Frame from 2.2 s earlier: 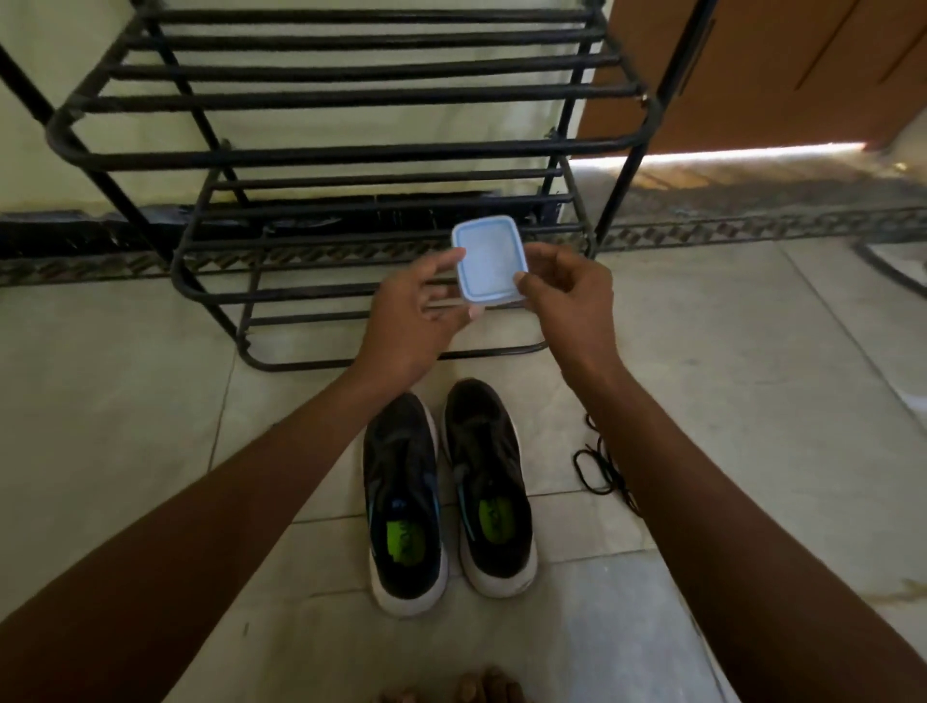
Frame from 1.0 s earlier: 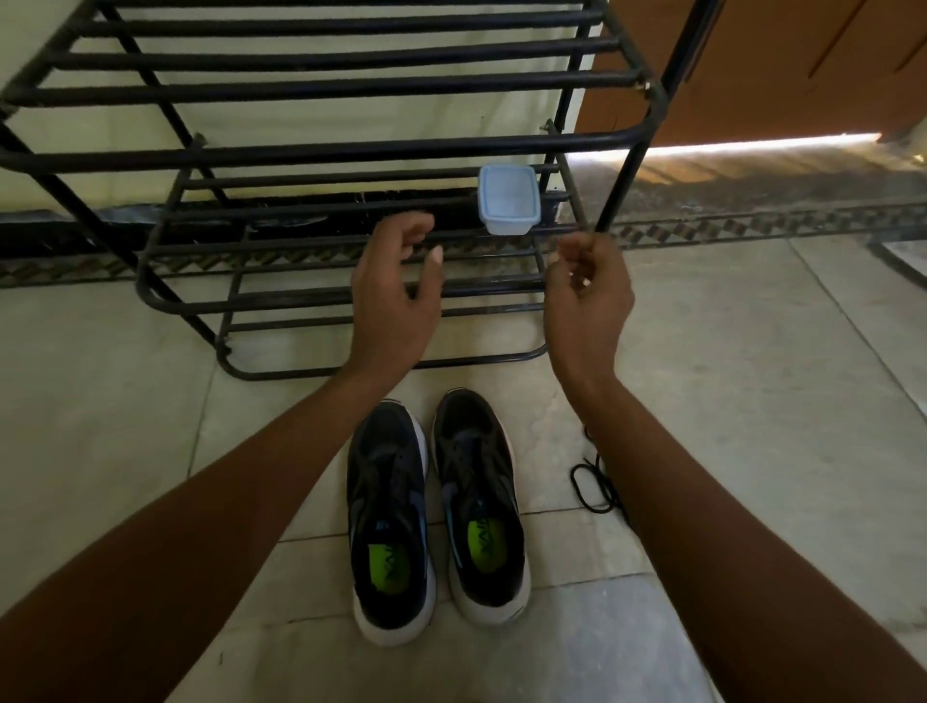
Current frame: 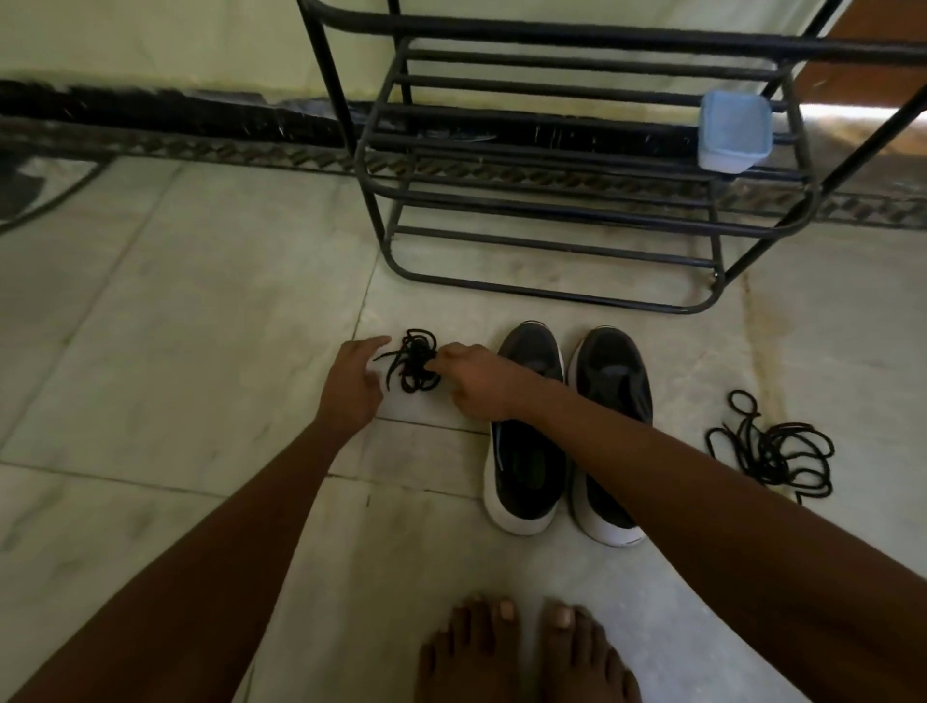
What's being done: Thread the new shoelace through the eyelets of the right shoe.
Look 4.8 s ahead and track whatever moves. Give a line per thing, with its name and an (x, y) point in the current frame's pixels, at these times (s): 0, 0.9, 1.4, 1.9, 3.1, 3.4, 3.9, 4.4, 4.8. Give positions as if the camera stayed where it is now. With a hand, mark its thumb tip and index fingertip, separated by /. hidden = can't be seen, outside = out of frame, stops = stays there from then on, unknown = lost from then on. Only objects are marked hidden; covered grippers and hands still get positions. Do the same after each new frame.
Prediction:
black shoelace: (413, 359) (384, 343) (402, 358) (385, 381) (418, 426) (436, 451) (436, 441) (437, 434) (426, 441)
black shoelace: (420, 375) (420, 375) (420, 375) (420, 375) (420, 375) (467, 373) (422, 331) (426, 323) (426, 323)
left hand: (381, 360)/(378, 348) (339, 326)/(344, 323) (362, 407)/(365, 364) (341, 468)/(330, 475) (378, 444)/(398, 446) (455, 402)/(470, 394) (393, 345)/(396, 333) (449, 359)/(455, 357) (360, 455)/(366, 419)
right hand: (462, 393)/(432, 361) (411, 360)/(401, 333) (417, 330)/(407, 321) (423, 307)/(426, 298) (471, 313)/(476, 314) (473, 323)/(481, 325) (495, 331)/(488, 332) (494, 335)/(483, 334) (496, 338)/(463, 325)

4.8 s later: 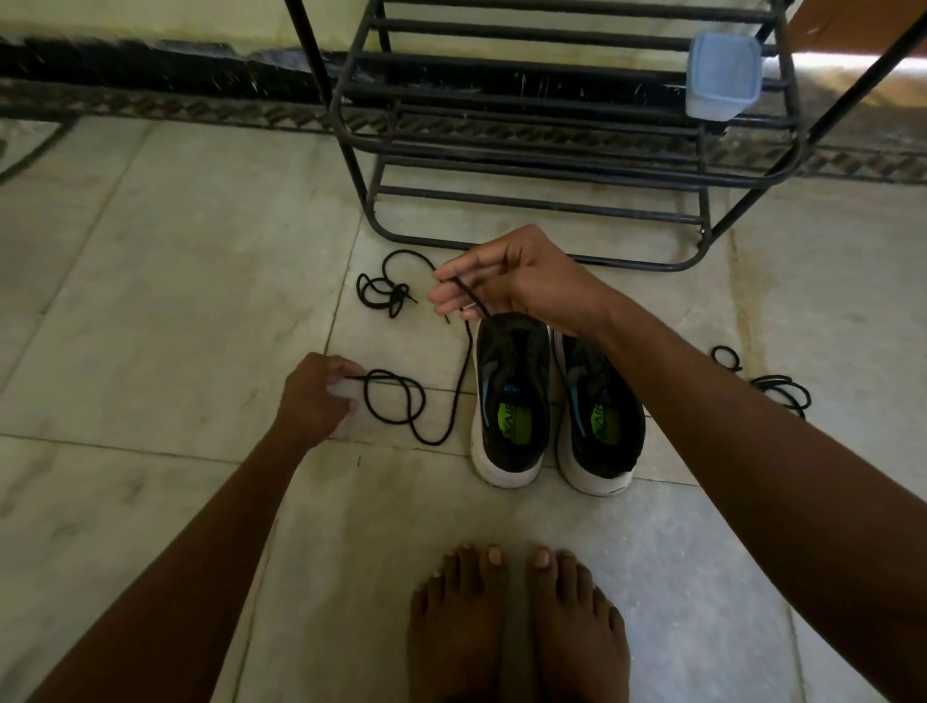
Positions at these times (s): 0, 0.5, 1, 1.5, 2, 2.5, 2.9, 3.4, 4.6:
black shoelace: (413, 400) (413, 394) (437, 373) (441, 369) (444, 361) (455, 361) (456, 361) (456, 368) (470, 327)
left hand: (349, 417)/(354, 382) (389, 329)/(381, 330) (438, 330)/(421, 294) (437, 324)/(432, 309) (429, 309)/(429, 301) (439, 303)/(420, 277) (422, 299)/(422, 295) (428, 297)/(429, 291) (468, 352)/(487, 354)
right hand: (479, 293)/(446, 281) (464, 284)/(460, 297) (470, 310)/(469, 322) (469, 320)/(465, 326) (454, 280)/(440, 308) (457, 290)/(448, 311) (453, 302)/(446, 317) (452, 309)/(445, 323) (480, 257)/(488, 274)

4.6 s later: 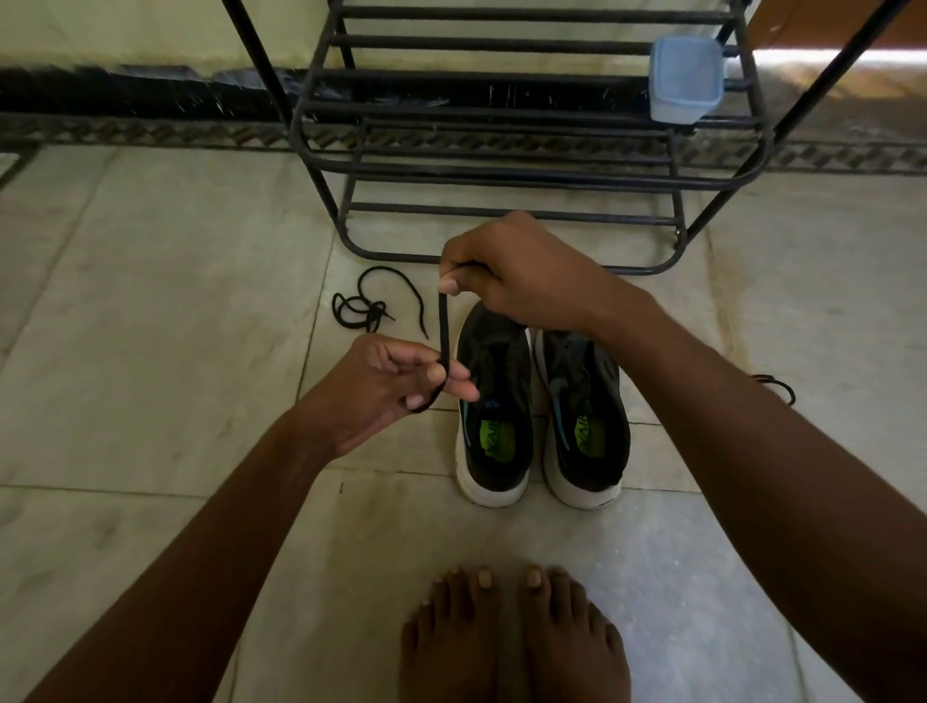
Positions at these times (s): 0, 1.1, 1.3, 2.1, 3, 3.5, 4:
black shoelace: (443, 348) (435, 355) (448, 363) (382, 326) (370, 334) (395, 320) (400, 340)
left hand: (442, 373)/(462, 374) (426, 334)/(445, 343) (445, 344)/(468, 350) (373, 284)/(382, 280) (353, 313)/(365, 306) (357, 305)/(365, 295) (359, 291)/(369, 277)
right hand: (448, 275)/(459, 292) (456, 308)/(465, 320) (459, 297)/(470, 314) (423, 357)/(423, 389) (431, 356)/(446, 383) (443, 360)/(479, 375) (426, 357)/(439, 340)

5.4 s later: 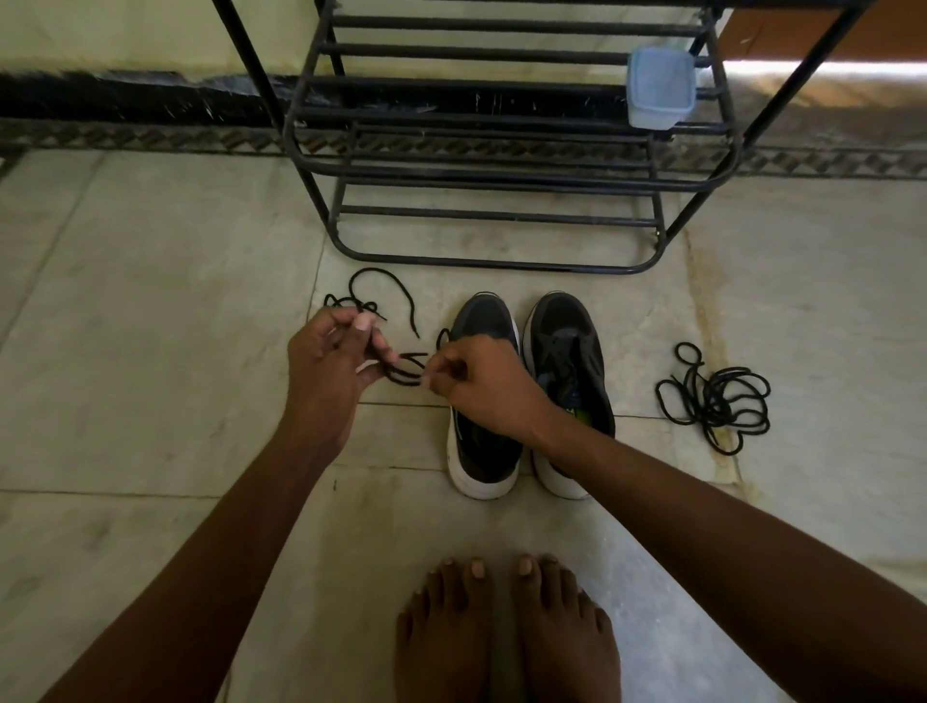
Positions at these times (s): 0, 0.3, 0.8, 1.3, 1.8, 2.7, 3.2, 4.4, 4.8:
black shoelace: (406, 368) (423, 365) (370, 377) (384, 368) stops
left hand: (368, 323)/(376, 326) (406, 387)/(403, 394) (480, 334)/(485, 334) (481, 350)/(487, 351) (481, 352)/(487, 353) (489, 349)/(489, 353) (493, 352)/(494, 350) (493, 354)/(497, 347) (481, 352)/(496, 348)
right hand: (429, 375)/(426, 378) (507, 349)/(507, 334) (490, 366)/(510, 367) (516, 362)/(515, 370) (528, 363)/(512, 363) (523, 364)/(509, 352) (524, 367)/(509, 360) (511, 371)/(511, 333) (505, 339)/(513, 336)

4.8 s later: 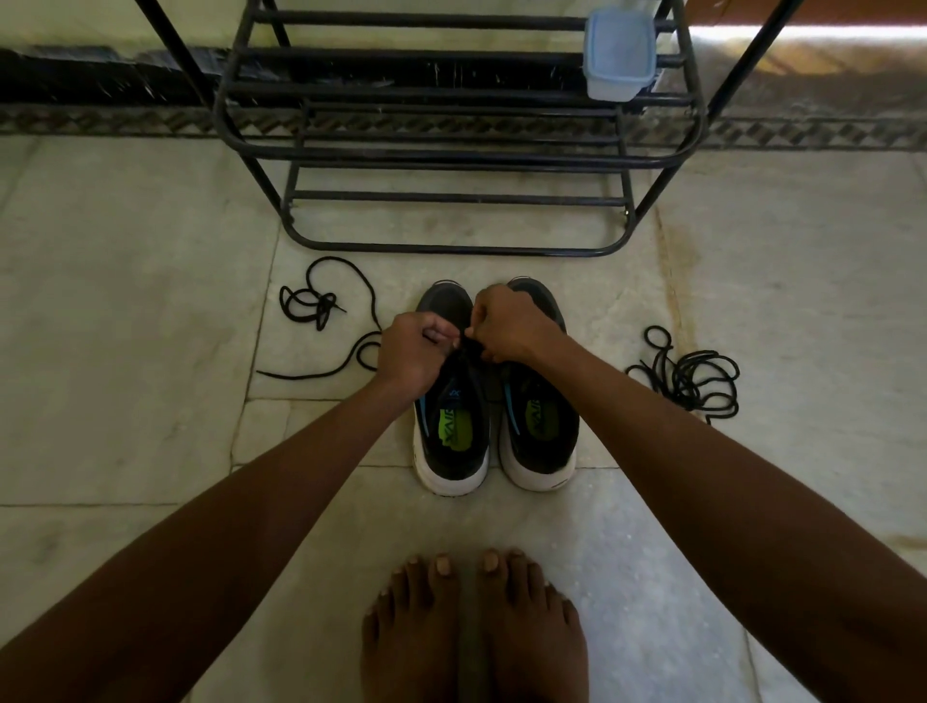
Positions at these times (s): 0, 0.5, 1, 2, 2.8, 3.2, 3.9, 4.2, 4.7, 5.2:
black shoelace: (348, 361) (351, 360) (363, 349) (456, 336) (401, 352) (381, 338) (401, 292) (478, 322) (473, 289) (484, 298)
left hand: (444, 342)/(457, 338) (438, 348)/(455, 342) (448, 347)/(453, 338) (448, 345)/(453, 339) (381, 346)/(391, 326) (320, 385)/(322, 373) (335, 304)/(338, 302) (396, 302)/(399, 306) (463, 325)/(441, 244) (449, 327)/(449, 320)
right hand: (466, 329)/(475, 326) (458, 328)/(472, 325) (538, 255)/(535, 260) (516, 242)/(511, 268) (499, 343)/(513, 318) (438, 349)/(434, 321) (460, 266)/(460, 259) (467, 286)/(457, 288) (482, 277)/(468, 274) (502, 284)/(493, 281)

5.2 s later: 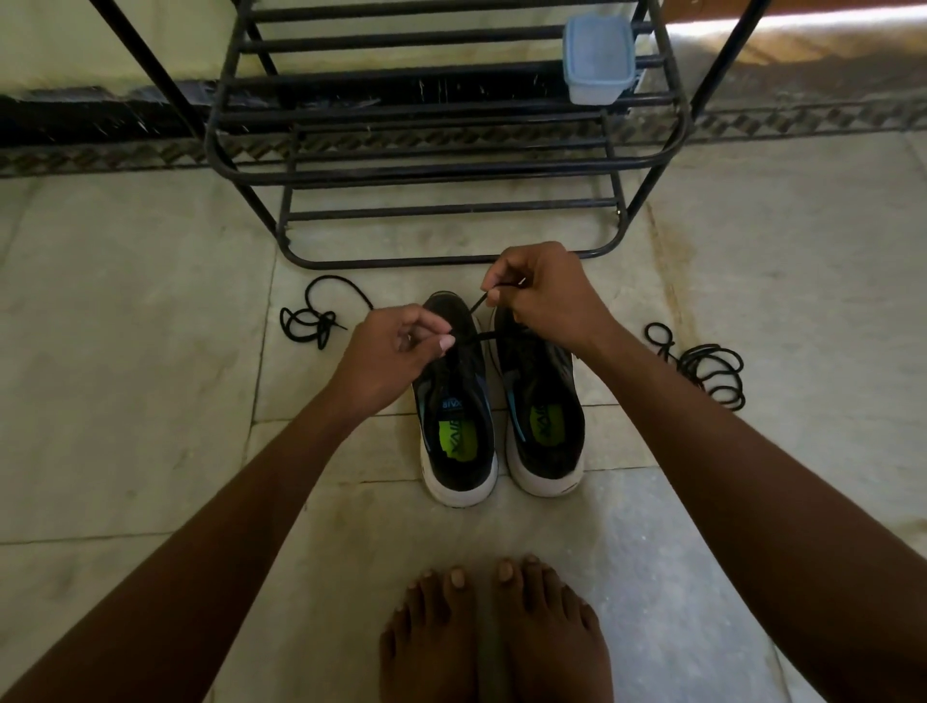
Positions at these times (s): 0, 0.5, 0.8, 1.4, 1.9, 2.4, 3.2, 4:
black shoelace: (481, 307) (455, 322) (462, 319) (468, 310) (444, 342) (440, 354) (434, 352) (430, 355)
left hand: (448, 338)/(448, 331) (447, 323)/(452, 312) (439, 319)/(434, 310) (449, 357)/(429, 339) (421, 352)/(425, 347) (423, 351)/(424, 352) (422, 351)/(427, 352) (409, 348)/(421, 345)
right hand: (498, 292)/(488, 289) (454, 316)/(436, 310) (472, 309)/(468, 319) (447, 309)/(454, 317) (458, 334)/(448, 341) (448, 352)/(454, 344) (449, 357)/(439, 360) (447, 352)/(445, 350)

